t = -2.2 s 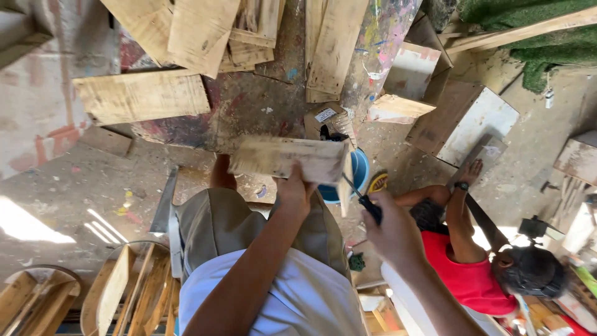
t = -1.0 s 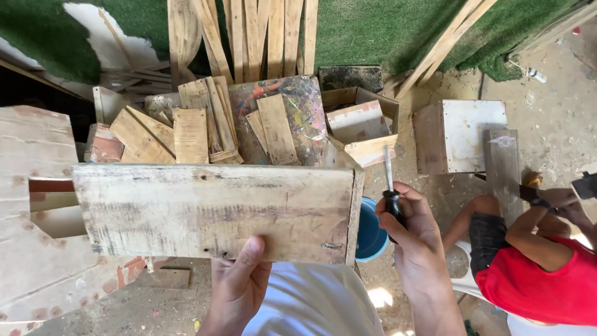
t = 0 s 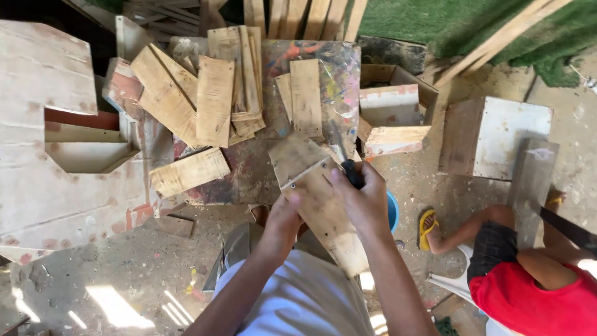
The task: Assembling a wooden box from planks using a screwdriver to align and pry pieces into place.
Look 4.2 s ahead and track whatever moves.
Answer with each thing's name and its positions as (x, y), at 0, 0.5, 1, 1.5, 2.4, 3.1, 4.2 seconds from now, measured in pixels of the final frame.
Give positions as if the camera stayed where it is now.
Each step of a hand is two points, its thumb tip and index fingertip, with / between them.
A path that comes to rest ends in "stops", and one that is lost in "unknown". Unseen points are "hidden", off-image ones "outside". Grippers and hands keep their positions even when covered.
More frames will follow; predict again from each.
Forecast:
L-shaped wooden plank assembly: (317, 201) (294, 161) (297, 184) (326, 182) (296, 161) (300, 179) (273, 182)
black-handled screwdriver: (348, 166) (384, 194) (428, 221) (425, 222) (444, 190) (356, 199) (210, 176)
left hand: (296, 194)/(307, 177) (302, 216)/(306, 211) (295, 195)/(297, 182) (312, 151)/(317, 136) (287, 134)/(298, 130) (281, 143)/(279, 145) (235, 171)/(222, 163)
right hand: (332, 174)/(339, 178) (371, 207)/(371, 209) (409, 229)/(405, 228) (413, 234)/(406, 231) (421, 191)/(442, 192) (351, 209)/(350, 192) (213, 184)/(206, 177)

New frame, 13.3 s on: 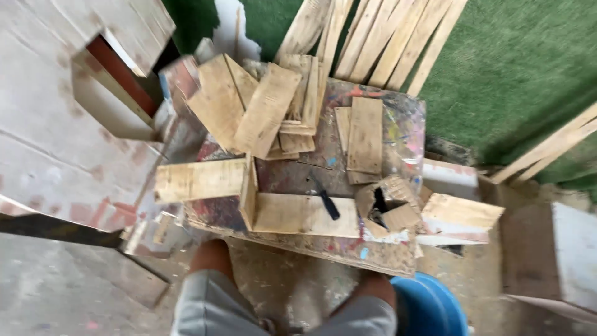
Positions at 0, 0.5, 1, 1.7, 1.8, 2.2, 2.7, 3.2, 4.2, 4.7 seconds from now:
L-shaped wooden plank assembly: (285, 211) (285, 211) (285, 211) (285, 211) (285, 211) (285, 211) (285, 211) (285, 211) (251, 214) (250, 213)
short wooden plank: (366, 135) (366, 135) (366, 135) (366, 135) (366, 135) (358, 127) (374, 139) (391, 188) (369, 208) (363, 195)
right hand: (389, 235)/(409, 234) (338, 243)/(354, 237) (330, 248)/(351, 244) (345, 212)/(355, 207) (343, 179)/(357, 172) (335, 168)/(366, 151) (381, 145)/(417, 138) (449, 149)/(452, 186) (399, 182)/(402, 198) (378, 164)/(388, 176)

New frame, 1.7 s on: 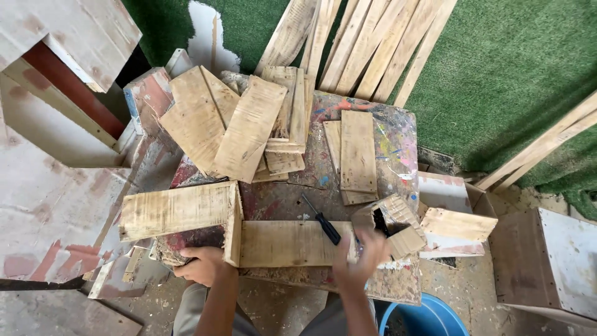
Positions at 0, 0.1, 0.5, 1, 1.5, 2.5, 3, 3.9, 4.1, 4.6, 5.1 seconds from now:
L-shaped wooden plank assembly: (275, 243) (275, 243) (275, 243) (275, 243) (275, 243) (240, 236) stops
short wooden plank: (358, 151) (358, 151) (352, 138) (374, 152) (398, 209) (376, 232) (368, 217) (357, 217) (355, 215) (365, 214) (362, 215)
left hand: (180, 253)/(176, 267) (179, 250)/(175, 265) (176, 246)/(164, 265) (185, 247)/(171, 261) (309, 302)/(309, 280) (313, 260)/(303, 211) stops
right hand: (345, 232)/(355, 226) (341, 195)/(355, 187) (329, 181)/(361, 162) (382, 159)/(421, 151) (464, 167)/(467, 207) (408, 203)/(412, 220) (383, 183)/(395, 196) (367, 172)/(379, 181) (359, 169)/(367, 173) (380, 159)/(353, 178) (381, 162)/(358, 179)

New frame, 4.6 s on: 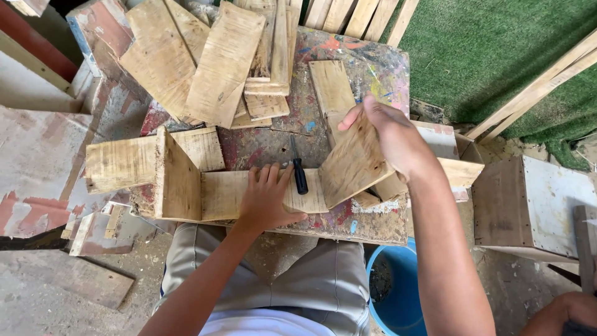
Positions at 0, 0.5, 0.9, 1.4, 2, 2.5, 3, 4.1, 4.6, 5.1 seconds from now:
short wooden plank: (355, 162) (352, 165) (352, 170) (372, 155) (357, 168) (352, 170) (358, 167) (352, 170) (348, 171) (354, 171)
right hand: (373, 99)/(342, 123) (375, 102)/(348, 125) (368, 109)/(346, 134) (394, 95)/(374, 119) (381, 111)/(359, 133) (373, 111)/(350, 134) (382, 105)/(360, 129) (373, 109)/(350, 134) (369, 117)/(345, 140) (379, 116)/(354, 137)

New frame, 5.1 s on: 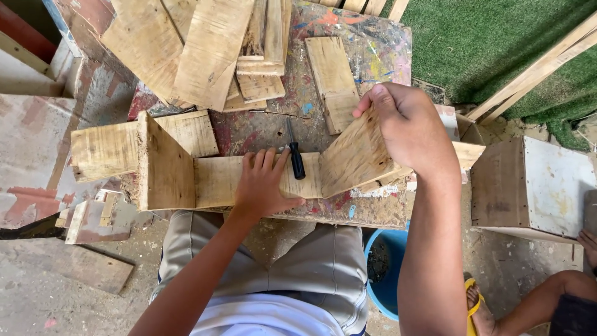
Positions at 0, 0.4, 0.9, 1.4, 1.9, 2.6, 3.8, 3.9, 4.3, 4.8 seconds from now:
right hand: (384, 95)/(357, 118) (385, 93)/(360, 116) (384, 91)/(359, 115) (382, 92)/(357, 117) (379, 93)/(356, 118) (378, 91)/(356, 116) (381, 86)/(355, 111) (380, 87)/(355, 112) (388, 73)/(353, 105) (392, 71)/(353, 104)

